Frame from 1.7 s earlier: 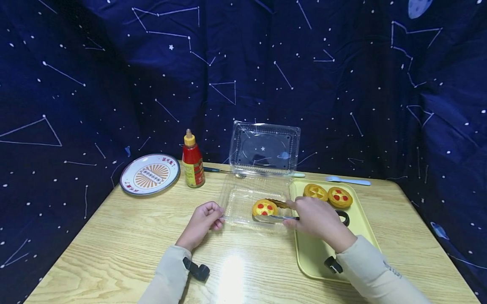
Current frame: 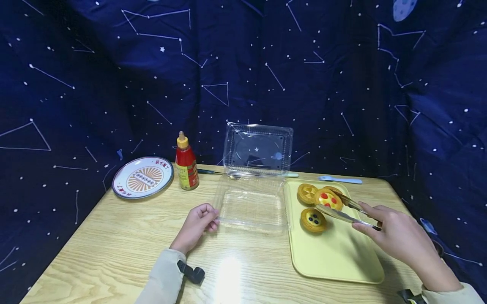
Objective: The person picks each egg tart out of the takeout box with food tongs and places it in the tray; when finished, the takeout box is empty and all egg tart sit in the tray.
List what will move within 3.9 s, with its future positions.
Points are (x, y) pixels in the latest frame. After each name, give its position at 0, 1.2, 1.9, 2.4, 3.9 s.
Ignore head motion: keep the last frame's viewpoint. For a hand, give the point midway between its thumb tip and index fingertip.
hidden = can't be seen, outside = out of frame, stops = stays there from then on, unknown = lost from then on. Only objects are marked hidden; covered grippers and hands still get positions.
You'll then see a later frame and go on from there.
egg tart with red toppings: (328, 200) (340, 220) stops
metal food tongs with black handle: (373, 220) (383, 240) (398, 234) (398, 230) (393, 233)
right hand: (359, 214) (370, 231) (386, 224) (389, 215) (388, 217)

